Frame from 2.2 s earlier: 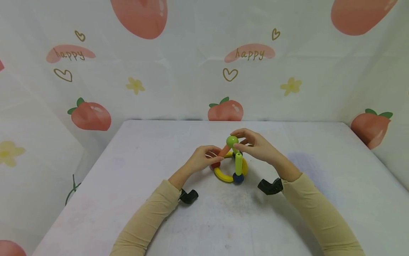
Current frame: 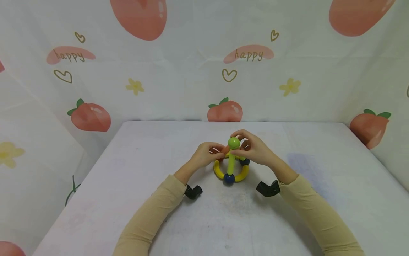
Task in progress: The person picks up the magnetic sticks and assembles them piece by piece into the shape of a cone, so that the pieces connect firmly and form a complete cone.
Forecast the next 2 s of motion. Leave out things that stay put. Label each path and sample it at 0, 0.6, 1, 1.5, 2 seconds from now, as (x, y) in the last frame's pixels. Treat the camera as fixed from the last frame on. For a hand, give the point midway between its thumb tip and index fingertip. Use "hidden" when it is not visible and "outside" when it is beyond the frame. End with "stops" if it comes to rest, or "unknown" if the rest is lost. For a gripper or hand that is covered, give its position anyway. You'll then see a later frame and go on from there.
colorful magnetic stick and ball cone assembly: (232, 161) (232, 159) (231, 155) (231, 152) (230, 151)
right hand: (230, 146) (228, 143) (229, 139) (228, 135) (233, 144)

